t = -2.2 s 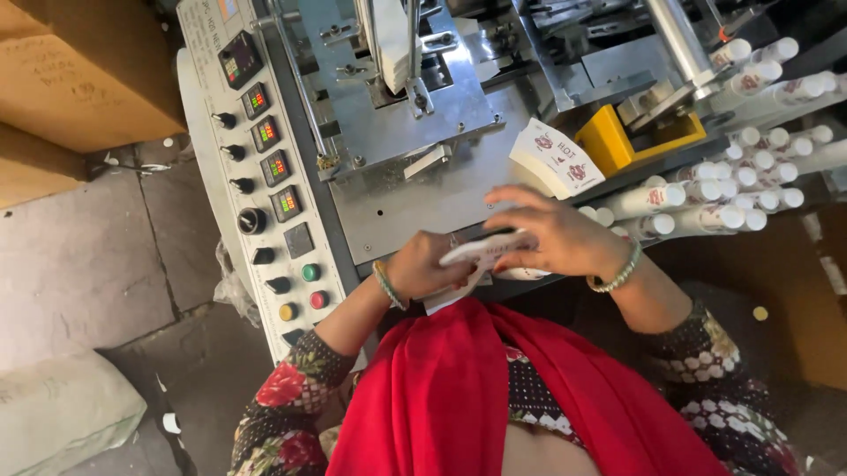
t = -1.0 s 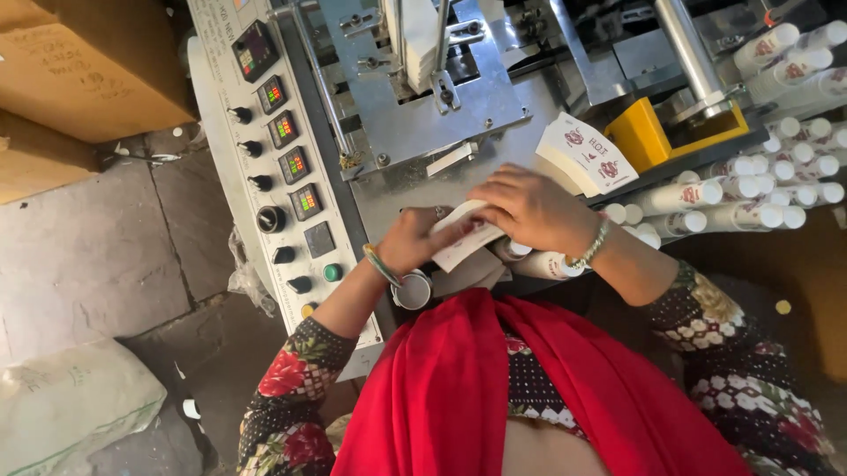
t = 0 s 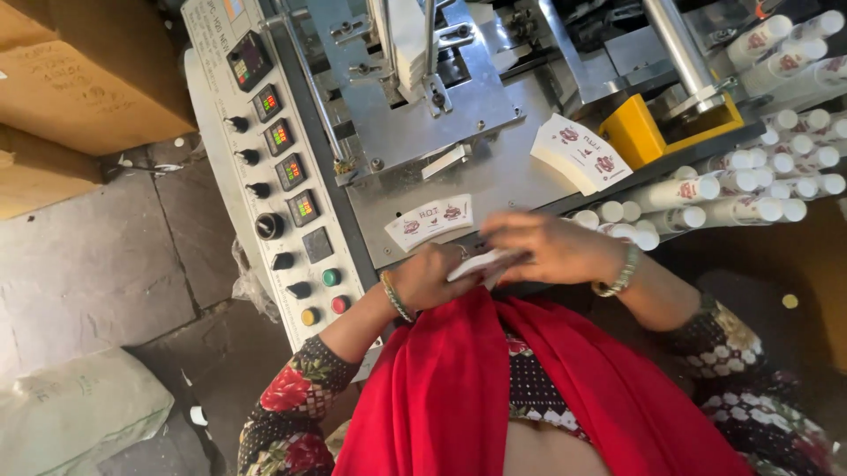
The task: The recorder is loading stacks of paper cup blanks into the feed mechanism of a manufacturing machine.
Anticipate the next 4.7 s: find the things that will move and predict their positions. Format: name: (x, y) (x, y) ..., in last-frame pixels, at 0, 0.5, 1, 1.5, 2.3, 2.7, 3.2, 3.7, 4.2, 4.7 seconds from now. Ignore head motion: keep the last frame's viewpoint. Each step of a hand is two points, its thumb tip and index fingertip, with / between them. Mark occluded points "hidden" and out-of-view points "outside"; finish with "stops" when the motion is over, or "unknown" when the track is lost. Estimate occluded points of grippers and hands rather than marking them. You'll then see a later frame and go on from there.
small bundle of cup blanks: (482, 263) (473, 275) (441, 243) (443, 215) (429, 223) (429, 223) (429, 223) hidden hidden hidden
small bundle of cup blanks: hidden hidden hidden hidden (475, 255) (463, 319) (461, 280) (436, 212) stops
small bundle of cup blanks: hidden hidden hidden hidden hidden hidden hidden hidden (567, 143) (481, 244)
left hand: (476, 281)/(469, 266) (476, 291)/(467, 261) (451, 255)/(442, 242) (439, 248)/(421, 209) (484, 273)/(488, 272) (488, 319)/(475, 306) (477, 290)/(467, 274) (441, 225)/(423, 203) (436, 235)/(412, 202) (487, 266)/(490, 261)
right hand: (505, 277)/(495, 242) (491, 270)/(472, 257) (434, 232)/(457, 224) (458, 206)/(460, 193) (500, 278)/(496, 257) (507, 299)/(501, 292) (452, 266)/(478, 257) (453, 201)/(438, 187) (571, 168)/(579, 141) (502, 267)/(511, 253)

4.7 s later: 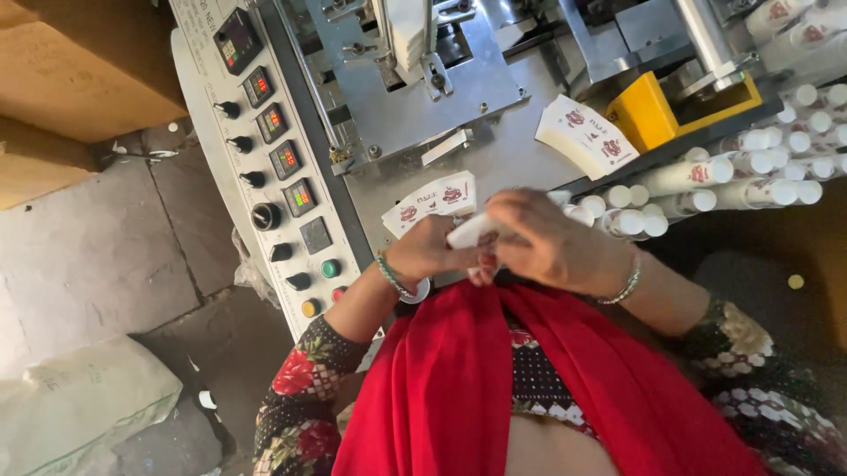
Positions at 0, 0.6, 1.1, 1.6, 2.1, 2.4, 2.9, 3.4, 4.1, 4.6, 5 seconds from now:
small bundle of cup blanks: (476, 234) (462, 270) (454, 262) (433, 201) (433, 198) (433, 198) (433, 198) (433, 198) hidden hidden hidden
small bundle of cup blanks: hidden hidden hidden hidden (568, 124) (528, 151) (475, 273) (464, 269) (429, 200) hidden hidden
left hand: (483, 257)/(486, 252) (475, 286)/(471, 260) (457, 271)/(447, 263) (440, 229)/(410, 195) (430, 217)/(414, 190) (439, 221)/(444, 215) (462, 283)/(469, 257) (476, 282)/(459, 265) (431, 227)/(414, 193) (429, 216)/(428, 184) (442, 223)/(422, 181)
right hand: (498, 258)/(507, 244) (487, 271)/(479, 257) (440, 245)/(468, 243) (442, 197)/(441, 177) (567, 148)/(576, 125) (543, 180)/(542, 157) (492, 273)/(495, 262) (456, 265)/(479, 245) (440, 214)/(431, 180) (454, 230)/(447, 187) (450, 226)/(442, 156)

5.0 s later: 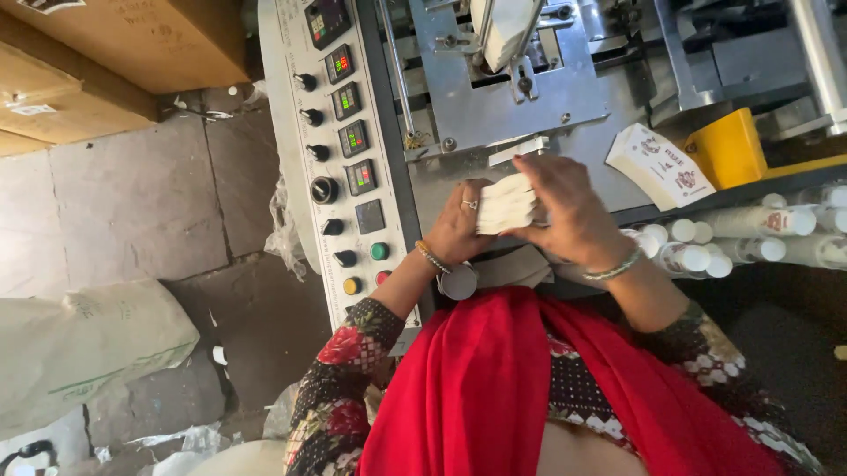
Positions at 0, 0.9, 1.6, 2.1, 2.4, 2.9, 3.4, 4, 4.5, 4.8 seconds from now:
printed cup blank stack: (506, 205) (511, 64) (515, 102) hidden hidden hidden hidden hidden hidden hidden
printed cup blank stack: hidden hidden hidden hidden hidden (651, 153) (594, 226) (564, 274) (535, 265) (544, 225)
left hand: (498, 229)/(487, 185) (573, 155)/(597, 64) (437, 106)/(419, 50) (447, 171)/(449, 160) (459, 143)/(455, 151) (505, 74)/(495, 74) (553, 243)/(555, 238) (532, 300)/(535, 276) (519, 272)/(524, 255) (512, 231)/(514, 228)
right hand: (508, 234)/(516, 164) (546, 188)/(555, 165) (550, 142)/(564, 97) unknown

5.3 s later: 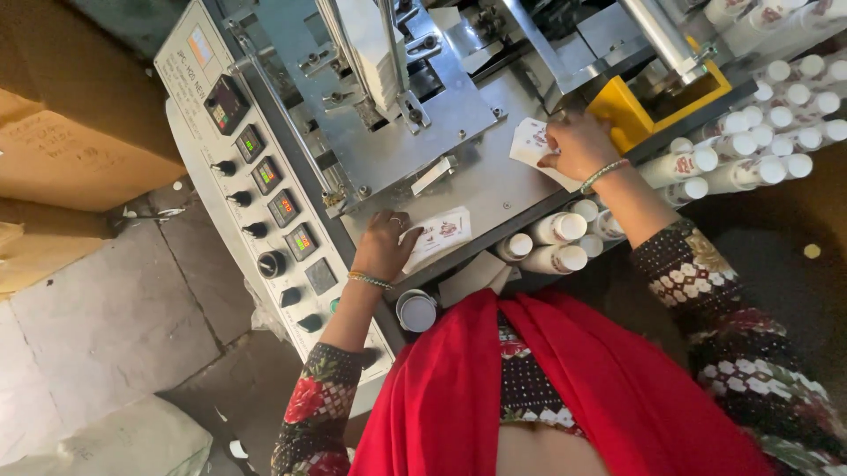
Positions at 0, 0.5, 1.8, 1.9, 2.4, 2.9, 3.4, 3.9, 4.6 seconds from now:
small bundle of cup blanks: (536, 140) (459, 241) (430, 235) (419, 217) (429, 232) stops
small bundle of cup blanks: hidden (552, 155) (552, 155) (552, 155) (523, 142) (521, 152) (430, 234) (431, 268) (395, 233)
left hand: (418, 229)/(410, 222) (468, 261)/(474, 259) (437, 247)/(435, 244) (417, 228)/(417, 242) (429, 248)/(403, 220) (440, 231)/(434, 230) (447, 243)/(445, 236) (466, 278)/(448, 260) (423, 243)/(416, 231)
right hand: (542, 165)/(554, 143) (494, 261)/(495, 245) (436, 242)/(438, 218) (440, 221)/(422, 199) (514, 163)/(531, 150) (524, 173)/(539, 166) (463, 223)/(457, 200) (467, 265)/(456, 254) (446, 209)/(418, 198)

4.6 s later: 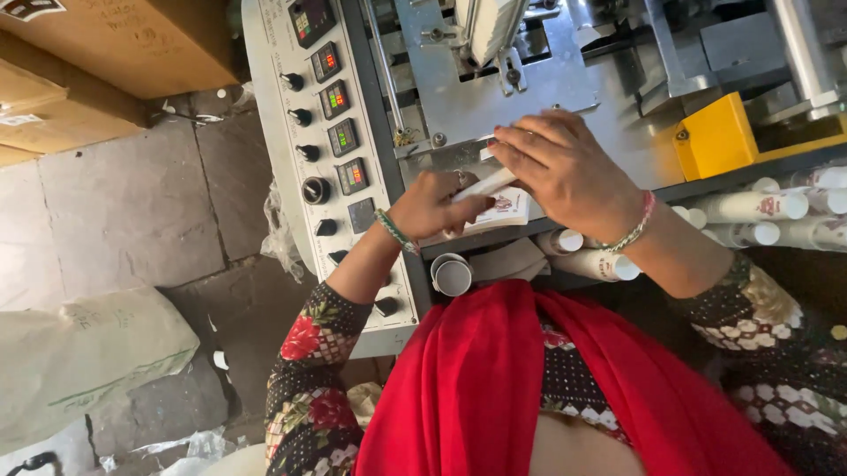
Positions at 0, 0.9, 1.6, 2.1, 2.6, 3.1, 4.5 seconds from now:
printed cup blank stack: (495, 212) (499, 197) (495, 196) (489, 156) (530, 16) hidden hidden
left hand: (485, 210)/(477, 197) (474, 216)/(477, 188) (456, 196)/(469, 173) (509, 124)/(484, 58) (435, 121)/(396, 59) (449, 143)/(448, 141) outside
right hand: (521, 181)/(497, 161) (515, 215)/(504, 175) (510, 207)/(510, 176) (497, 170)/(485, 155) (600, 78)/(609, 29) outside (744, 315)/(724, 302)

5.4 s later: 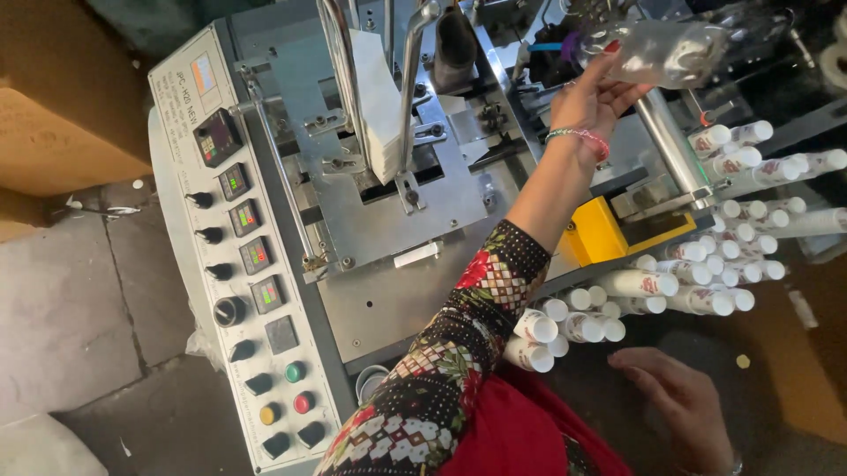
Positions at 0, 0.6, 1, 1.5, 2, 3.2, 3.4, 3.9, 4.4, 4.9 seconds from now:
clear bottle with purple cap: (655, 54) (648, 52) (632, 40) (462, 11) hidden hidden hidden hidden hidden hidden
left hand: (610, 56)/(623, 59) (610, 52)/(623, 52) (592, 30)/(593, 38) (466, 24)/(447, 13) (500, 100)/(494, 90) (409, 353)/(407, 358) (412, 352)/(413, 356) (423, 366)/(422, 379) (432, 362)/(419, 372) (431, 370)/(417, 377)
right hand: (636, 371)/(620, 363) (633, 368)/(615, 361) (630, 366)/(613, 358) (628, 365)/(614, 359) (585, 388)/(574, 378) (434, 361)/(429, 350) (442, 365)/(434, 354) (452, 367)/(445, 364) (473, 344)/(473, 336) (455, 353)/(457, 336)

